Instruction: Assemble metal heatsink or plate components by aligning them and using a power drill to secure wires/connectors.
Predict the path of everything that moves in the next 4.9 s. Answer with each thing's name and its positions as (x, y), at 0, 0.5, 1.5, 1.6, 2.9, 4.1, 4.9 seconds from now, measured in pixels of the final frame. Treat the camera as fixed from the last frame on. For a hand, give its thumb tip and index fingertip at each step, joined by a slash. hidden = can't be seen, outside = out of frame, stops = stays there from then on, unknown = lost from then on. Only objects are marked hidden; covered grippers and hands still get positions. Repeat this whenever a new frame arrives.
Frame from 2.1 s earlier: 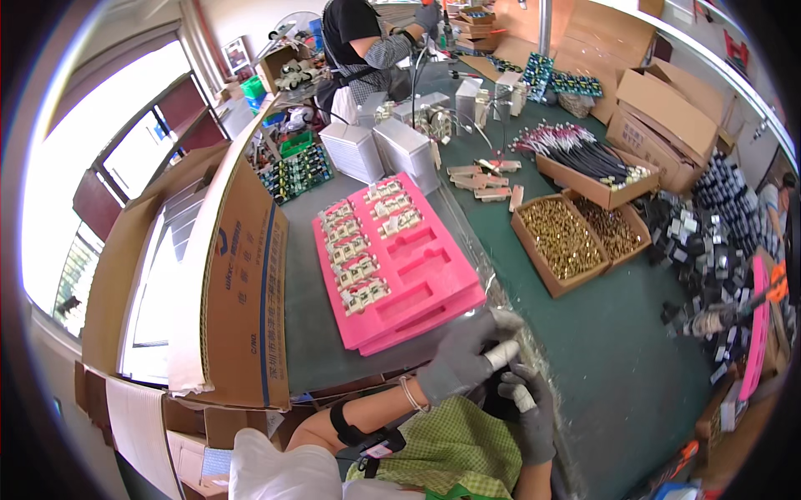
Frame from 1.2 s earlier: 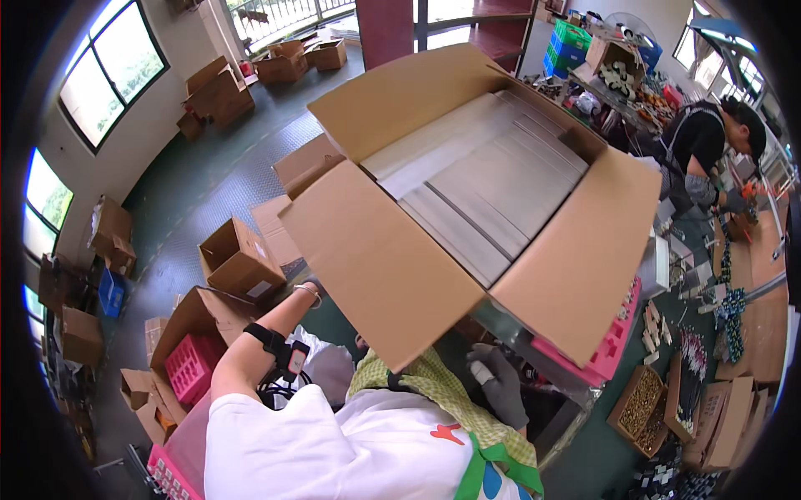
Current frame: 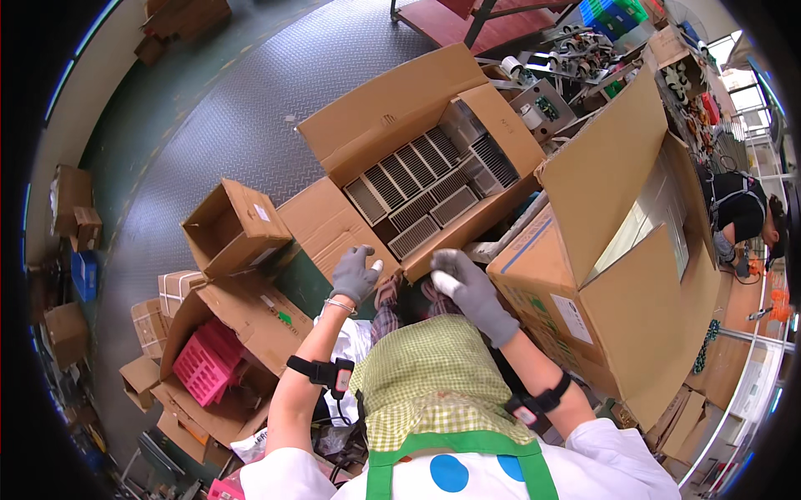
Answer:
finned aluminum heatsink: hidden hidden (519, 165) (519, 165) (515, 165) (519, 394) (596, 442)
finned aluminum heatsink: (482, 176) (482, 176) (482, 176) (482, 176) (432, 194) (430, 264) (540, 410)
plain cardboard box of heatsinks: (419, 181) (425, 170) (437, 147) (437, 149) (445, 160) (445, 160) hidden
left hand: (380, 264)/(371, 251) (390, 259)/(372, 235) (361, 266)/(368, 240) (362, 265)/(368, 239) (416, 194)/(405, 188) (392, 248)/(402, 216) (513, 406)/(530, 372)
right hand: (435, 277)/(435, 260) (460, 143)/(477, 148) (536, 122)/(557, 124) (533, 126)/(553, 129) (501, 169)/(523, 152) (508, 413)/(530, 425) (591, 456)/(603, 464)

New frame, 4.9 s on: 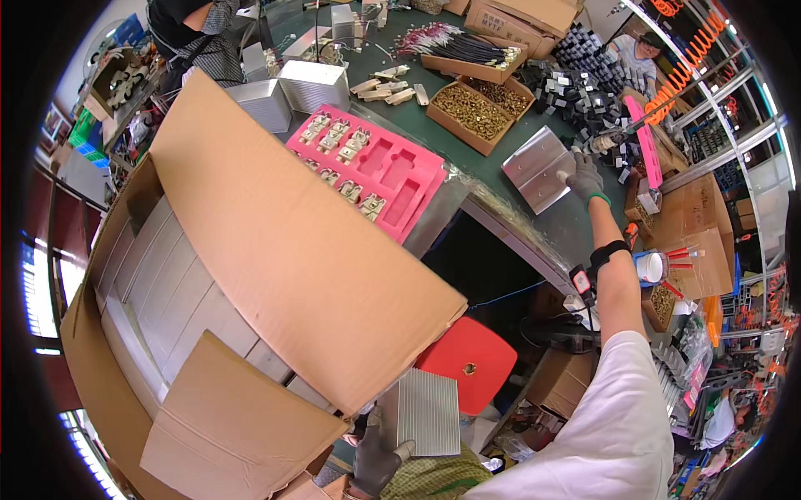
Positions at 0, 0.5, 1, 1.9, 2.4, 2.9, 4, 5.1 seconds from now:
finned aluminum heatsink: (422, 412) (465, 348) (512, 372) (536, 267) (573, 221) (573, 184) hidden hidden
finned aluminum heatsink: hidden hidden hidden hidden hidden hidden (184, 367) (222, 445)
left hand: (411, 442)/(378, 407) (461, 401)/(420, 357) (495, 408)/(458, 319) (495, 331)/(465, 299) (385, 425)/(371, 401) (348, 435)/(339, 424) outside (273, 493)/(274, 480)
right hand: (563, 179)/(579, 150) (532, 255)/(537, 233) (521, 333)/(477, 343) (570, 294)/(547, 279) (593, 231)/(583, 226) (587, 202)/(596, 202) (200, 384)/(191, 367) (227, 445)/(218, 423)

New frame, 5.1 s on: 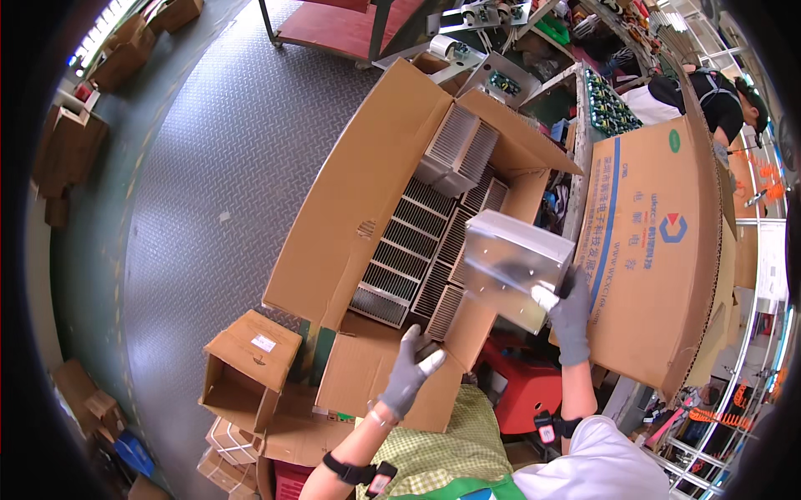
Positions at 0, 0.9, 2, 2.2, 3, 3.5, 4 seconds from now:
finned aluminum heatsink: (473, 156) (479, 158) (516, 375) (560, 408) (658, 378) (654, 371) (657, 372)
finned aluminum heatsink: (513, 269) (360, 393) (360, 411) (407, 426) (587, 410) (597, 400) (617, 397)
left hand: (440, 355)/(424, 334) (325, 418)/(324, 397) (327, 435)/(317, 407) (386, 444)/(369, 401) (595, 417)/(587, 383) (606, 405)/(600, 371) (616, 412)/(615, 383)
right hand: (532, 283)/(555, 263) (469, 180)/(505, 160) (539, 420)/(564, 366) (564, 438)/(580, 405) (664, 388)/(659, 382) (637, 376)/(652, 372) (642, 401)/(637, 385)

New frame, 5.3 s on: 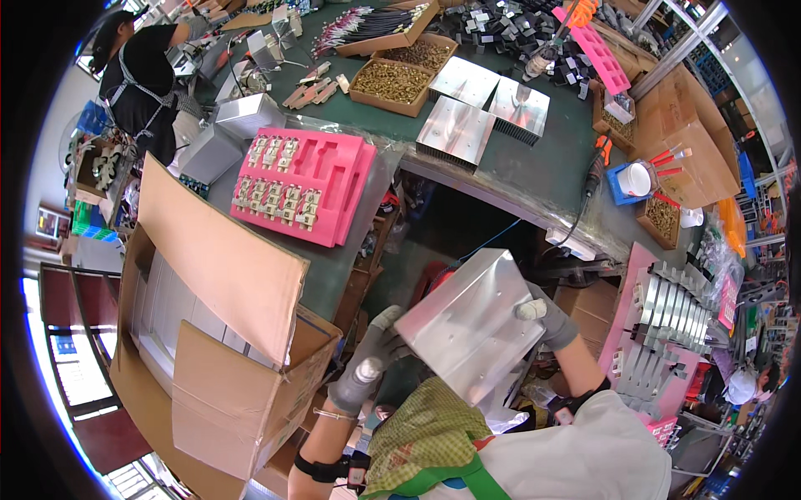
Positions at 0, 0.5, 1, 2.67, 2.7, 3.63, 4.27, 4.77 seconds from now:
finned aluminum heatsink: (471, 325) (455, 299) (526, 180) hidden hidden hidden (514, 163) (514, 163)
finned aluminum heatsink: hidden hidden hidden (224, 406) (224, 404) (237, 392) (331, 468) (372, 400)
left hand: (384, 354)/(399, 311) (425, 330)/(419, 306) (377, 349)/(369, 329) outside outside outside (324, 492)/(331, 479) (358, 440)/(345, 415)
right hand: (520, 310)/(498, 281) (528, 298)/(501, 272) (555, 191)/(545, 185) (231, 402)/(231, 386) (229, 400)/(231, 384) (234, 382)/(239, 373) (328, 466)/(340, 437) (388, 407)/(401, 373)

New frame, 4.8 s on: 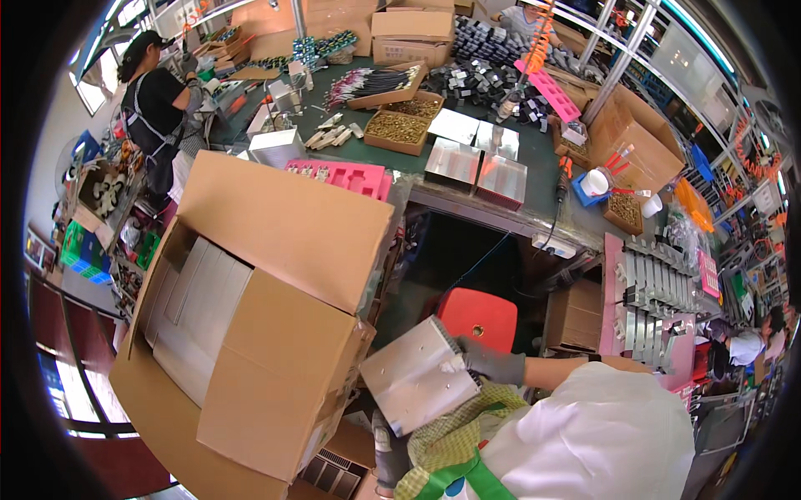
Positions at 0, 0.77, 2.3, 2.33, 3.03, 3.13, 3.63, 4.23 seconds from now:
finned aluminum heatsink: (419, 375) (492, 139) stops
orange and black power drill: (563, 177) (563, 177) (563, 177) (563, 177) (571, 179) (567, 173) (576, 141) (445, 123)
left hand: (404, 431)/(385, 410) (408, 294)/(407, 288) (434, 195)/(416, 187) (425, 195)/(407, 184) (418, 202)/(409, 184) stops
right hand: (441, 367)/(441, 348) (505, 145)/(514, 125) (511, 104)/(511, 100) (512, 105)/(512, 101) (564, 188)/(573, 177) (565, 182)/(575, 173) (588, 133)/(586, 119) (420, 138)/(427, 118)

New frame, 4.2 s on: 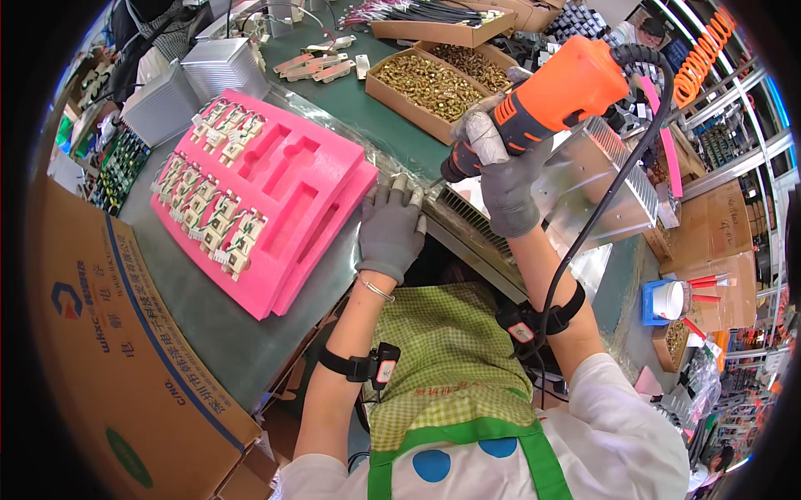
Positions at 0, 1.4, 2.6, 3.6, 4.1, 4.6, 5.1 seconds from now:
orange and black power drill: (538, 106) (453, 116) (468, 121) (607, 312) (546, 346) (474, 353) (500, 350)
left hand: (420, 218)/(417, 191) (414, 225)/(413, 202) (413, 217)/(412, 190) (424, 293)/(430, 270) (327, 393)/(328, 391) (288, 390)/(286, 387) (300, 346)/(298, 343)
right hand: (466, 114)/(501, 77) (385, 165)/(410, 115) (401, 161)/(439, 80) (571, 325)/(569, 278) (529, 360)/(532, 306) (455, 366)/(463, 318) (491, 357)/(490, 321)

